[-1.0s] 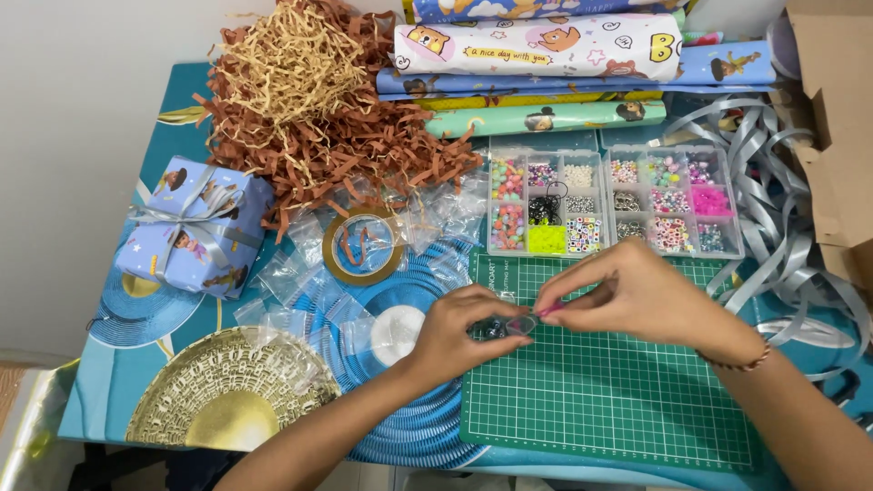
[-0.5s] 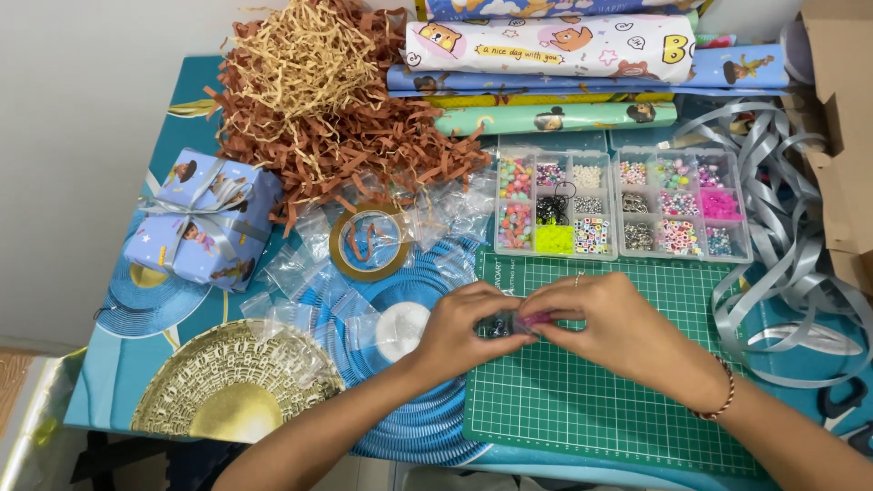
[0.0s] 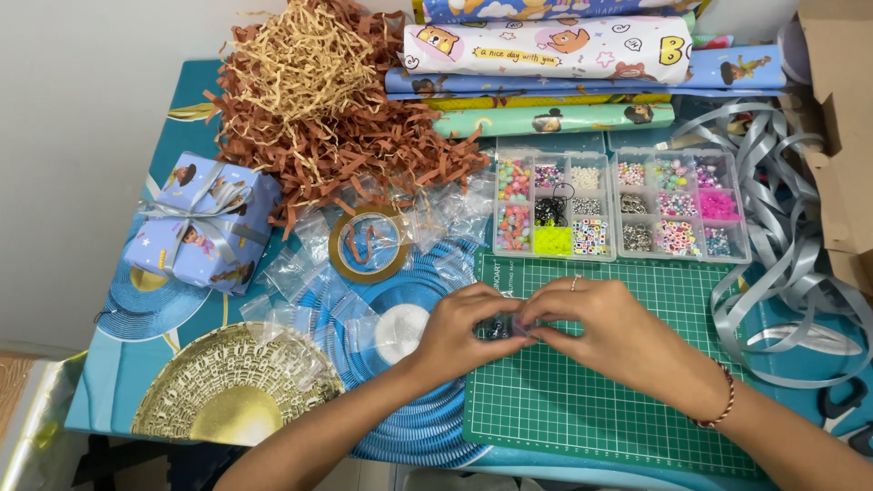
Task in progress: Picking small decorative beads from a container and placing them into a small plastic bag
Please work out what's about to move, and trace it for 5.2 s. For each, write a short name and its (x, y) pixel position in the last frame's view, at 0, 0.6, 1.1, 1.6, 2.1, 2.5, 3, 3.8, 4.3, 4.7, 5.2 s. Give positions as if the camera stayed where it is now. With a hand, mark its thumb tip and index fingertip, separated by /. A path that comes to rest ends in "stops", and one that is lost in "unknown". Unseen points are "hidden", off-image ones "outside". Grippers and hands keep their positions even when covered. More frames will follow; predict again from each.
single pink bead: hidden hidden (609, 294) (566, 300) hidden hidden hidden hidden hidden hidden hidden
left hand: (528, 343)/(526, 308) (527, 343)/(525, 308) (526, 335)/(520, 316) (531, 337)/(530, 302) (528, 341)/(524, 303) (527, 333)/(530, 304) (532, 343)/(533, 325) (537, 348)/(535, 331) (525, 333)/(522, 308) (521, 331)/(519, 318) (523, 328)/(520, 324)
right hand: (535, 335)/(519, 328) (536, 329)/(515, 329) (649, 272)/(682, 283) (571, 306)/(564, 303) (537, 323)/(524, 321) (532, 308)/(523, 306) (538, 308)/(528, 304) (543, 309)/(530, 308) (530, 316)/(517, 314) stops

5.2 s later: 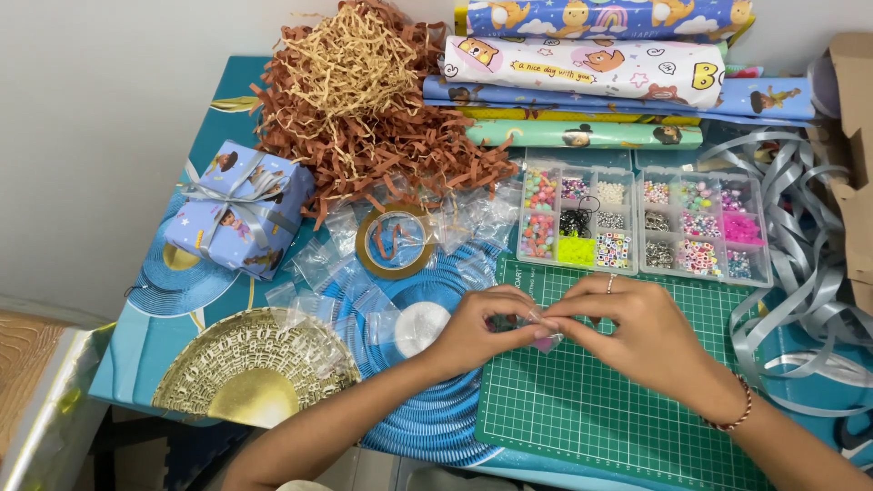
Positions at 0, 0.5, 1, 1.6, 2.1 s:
small clear plastic bag: (543, 334) (547, 328) (552, 333) (559, 325) (550, 370)
pinch of pink beads: (543, 342) (544, 333) (550, 338) (558, 331) hidden
left hand: (544, 332)/(540, 327) (552, 349)/(547, 336) (548, 355)/(554, 334) (550, 375)/(565, 328) (548, 394)/(571, 349)
right hand: (555, 320)/(546, 319) (564, 314)/(553, 315) (564, 315)/(553, 314) (572, 320)/(558, 318) (566, 377)/(548, 378)

